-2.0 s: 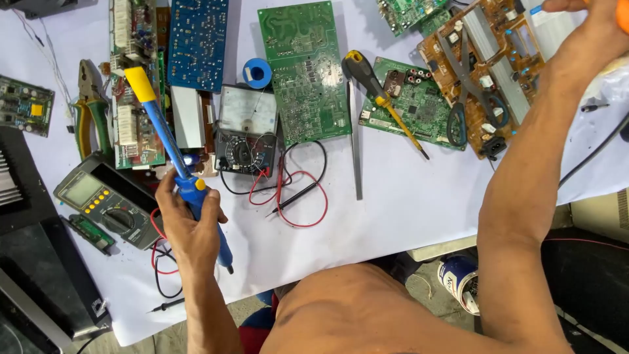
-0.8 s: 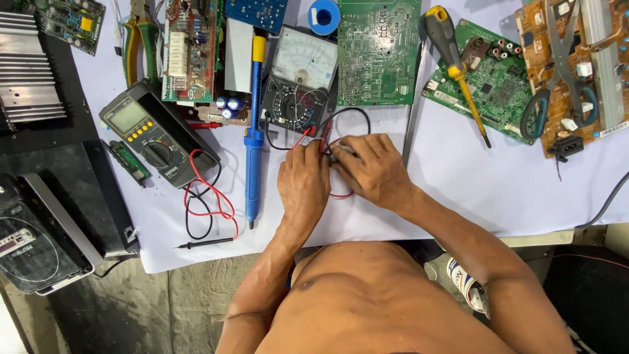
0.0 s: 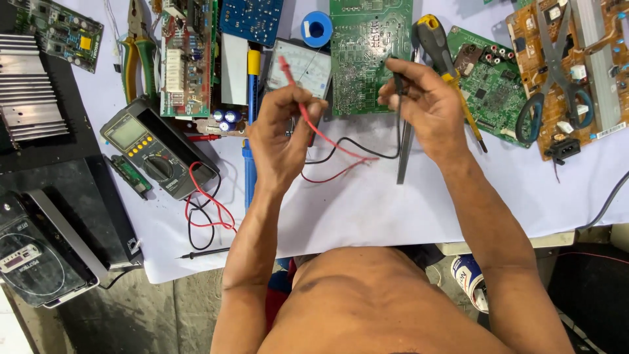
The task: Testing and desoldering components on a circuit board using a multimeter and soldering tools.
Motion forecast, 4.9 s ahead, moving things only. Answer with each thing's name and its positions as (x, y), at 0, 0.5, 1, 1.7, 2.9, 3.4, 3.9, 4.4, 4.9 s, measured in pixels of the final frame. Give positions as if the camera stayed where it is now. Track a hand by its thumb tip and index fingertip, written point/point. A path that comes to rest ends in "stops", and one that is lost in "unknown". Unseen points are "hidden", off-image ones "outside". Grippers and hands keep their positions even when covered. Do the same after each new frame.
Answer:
red multimeter probe: (290, 77) (316, 75) (326, 85) (322, 93) (335, 99) stops
black multimeter probe: (397, 79) (389, 88) (388, 83) (391, 89) (389, 90) (390, 90) (394, 91) (392, 90) (397, 87)
left hand: (311, 107)/(305, 98) (315, 68)/(323, 68) (344, 79)/(338, 62) (342, 84)/(339, 75) (347, 87)/(346, 75) stops
right hand: (393, 101)/(391, 67) (377, 77)/(371, 67) (370, 69)/(370, 51) (366, 79)/(369, 70) stops

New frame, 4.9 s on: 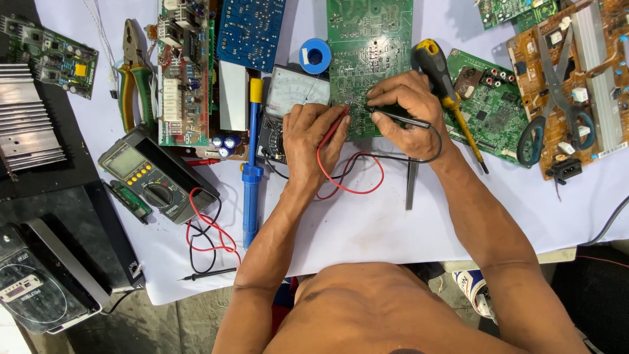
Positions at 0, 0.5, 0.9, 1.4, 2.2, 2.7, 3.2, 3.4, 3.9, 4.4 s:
black multimeter probe: (399, 117) (393, 120) (389, 120) (388, 120) (389, 119) (389, 116) (385, 114) (388, 120) (393, 120) (394, 120)

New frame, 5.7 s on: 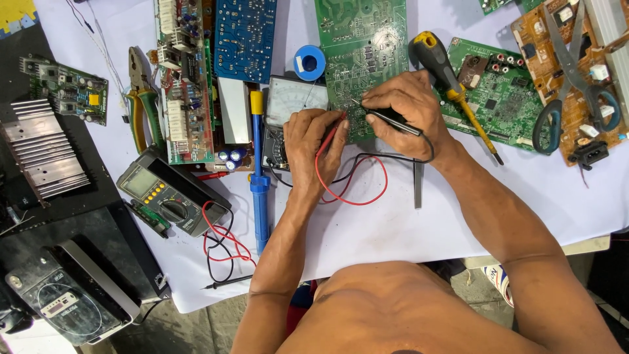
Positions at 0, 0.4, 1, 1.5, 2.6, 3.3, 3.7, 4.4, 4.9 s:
right hand: (367, 112)/(364, 101) (366, 117)/(365, 107) (363, 114)/(362, 102) (360, 120)/(360, 109) (364, 126)/(360, 115) (363, 130)/(359, 120) (368, 128)/(363, 119) (370, 133)/(366, 124) (365, 125)/(361, 114)

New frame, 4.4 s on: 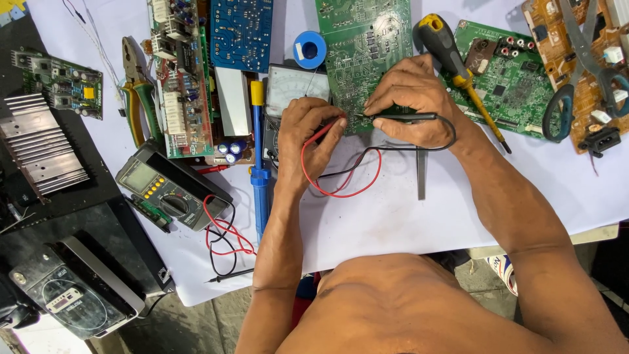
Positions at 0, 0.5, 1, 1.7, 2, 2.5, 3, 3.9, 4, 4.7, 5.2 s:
black multimeter probe: (402, 116) (394, 114) (395, 114) (397, 113) (391, 112) (395, 112) (388, 113) (387, 111) (385, 114) (390, 115) (385, 125)
left hand: (345, 120)/(343, 114) (342, 119)/(340, 112) (342, 119)/(340, 113) (342, 120)/(339, 115) (341, 121)/(339, 117) (342, 121)/(339, 117) (342, 118)/(339, 113) (334, 112)/(332, 106) (333, 112)/(332, 105) (338, 112)/(334, 105) (346, 119)/(342, 114)
right hand: (374, 122)/(369, 113) (368, 114)/(364, 103) (370, 116)/(365, 103) (369, 118)/(364, 106) (367, 114)/(361, 102) (369, 116)/(363, 107) (362, 113)/(359, 100) (361, 112)/(360, 99) (360, 113)/(359, 99) (362, 113)/(361, 103) (359, 122)/(359, 111)

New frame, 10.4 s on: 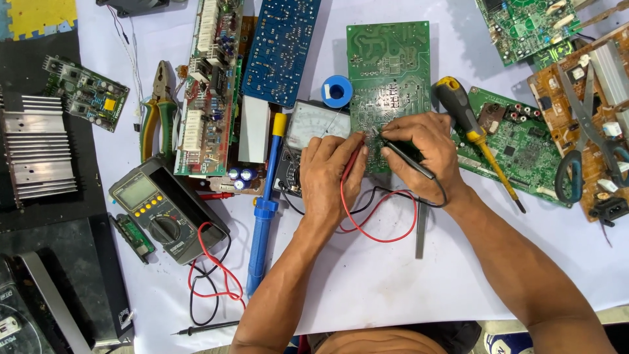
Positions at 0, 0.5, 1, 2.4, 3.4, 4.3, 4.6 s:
black multimeter probe: (407, 158) (414, 153) (407, 156) (416, 159) (419, 153) stops

